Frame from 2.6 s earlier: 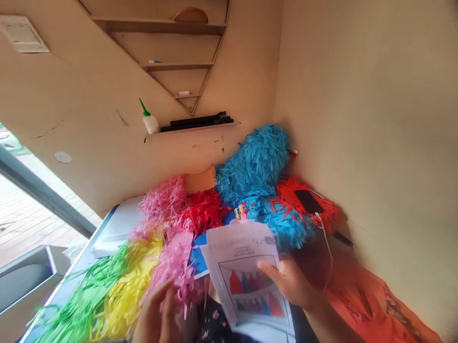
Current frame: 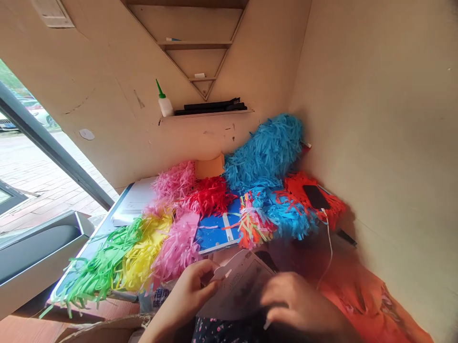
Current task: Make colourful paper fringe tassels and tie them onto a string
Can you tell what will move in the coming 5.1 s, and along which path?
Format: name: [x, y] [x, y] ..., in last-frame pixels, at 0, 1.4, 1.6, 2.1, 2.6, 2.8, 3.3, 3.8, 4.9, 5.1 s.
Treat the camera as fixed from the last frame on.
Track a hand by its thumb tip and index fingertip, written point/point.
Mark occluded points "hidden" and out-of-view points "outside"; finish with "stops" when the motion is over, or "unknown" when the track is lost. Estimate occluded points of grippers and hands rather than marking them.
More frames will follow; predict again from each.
folded white paper with colour picture: [238, 286] [235, 279] [245, 307] [227, 306] [226, 303] [227, 298] [233, 306] [224, 299] [273, 272] [276, 280]
left hand: [225, 280]/[224, 281] [225, 274]/[225, 286] [217, 298]/[231, 297] [198, 314]/[200, 322] [204, 321]/[204, 336] [207, 321]/[212, 335] [210, 316]/[209, 329] [209, 325]/[215, 310] [260, 276]/[239, 238] [267, 291]/[244, 245]
right hand: [261, 302]/[259, 298] [251, 312]/[245, 314] [281, 324]/[268, 297] [219, 341]/[204, 326] outside/[208, 327] [208, 326]/[207, 327] [267, 327]/[250, 304] [249, 299]/[236, 291] [308, 294]/[301, 282] [309, 311]/[308, 297]

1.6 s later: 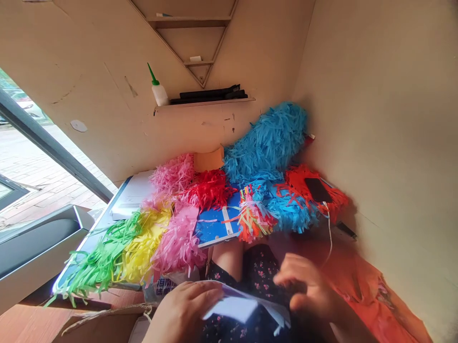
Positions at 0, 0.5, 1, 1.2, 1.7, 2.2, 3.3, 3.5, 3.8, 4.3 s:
folded white paper with colour picture: [243, 305] [226, 300] [225, 296] [226, 292] [232, 299] [223, 296] [273, 269] [276, 277] [281, 282] [280, 286]
left hand: [215, 295]/[229, 294] [196, 308]/[199, 315] [203, 314]/[203, 328] [206, 315]/[211, 327] [209, 311]/[208, 321] [207, 321]/[213, 306] [260, 271]/[239, 233] [266, 287]/[244, 240] [263, 290]/[253, 261] [258, 281]/[253, 264]
right hand: [281, 324]/[267, 294] [218, 334]/[203, 320] [212, 335]/[207, 319] [207, 319]/[206, 320] [266, 319]/[249, 298] [248, 297]/[235, 287] [310, 296]/[302, 280] [311, 312]/[309, 295] [320, 306]/[310, 291] [317, 283]/[312, 277]

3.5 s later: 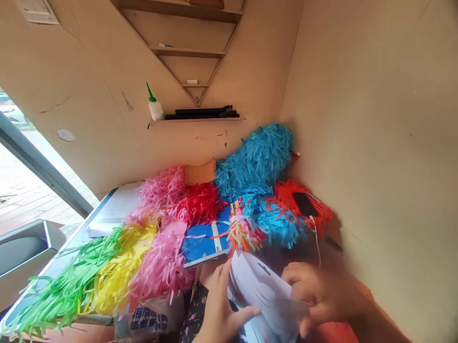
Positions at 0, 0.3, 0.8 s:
folded white paper with colour picture: [265, 298] [269, 305] [268, 309]
left hand: [255, 311]/[233, 258] [251, 315]/[242, 281] [247, 305]/[242, 285]
right hand: [298, 336]/[297, 318] [306, 329]/[298, 314] [305, 304]/[300, 297]

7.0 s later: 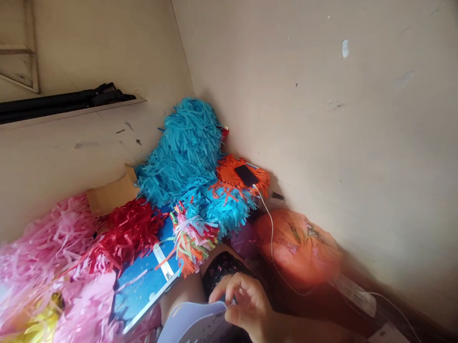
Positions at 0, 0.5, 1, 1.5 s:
folded white paper with colour picture: [197, 324] [204, 334] outside outside
right hand: [227, 318]/[228, 310] [246, 339]/[219, 342] [240, 315]/[244, 324] [229, 320]/[241, 325]

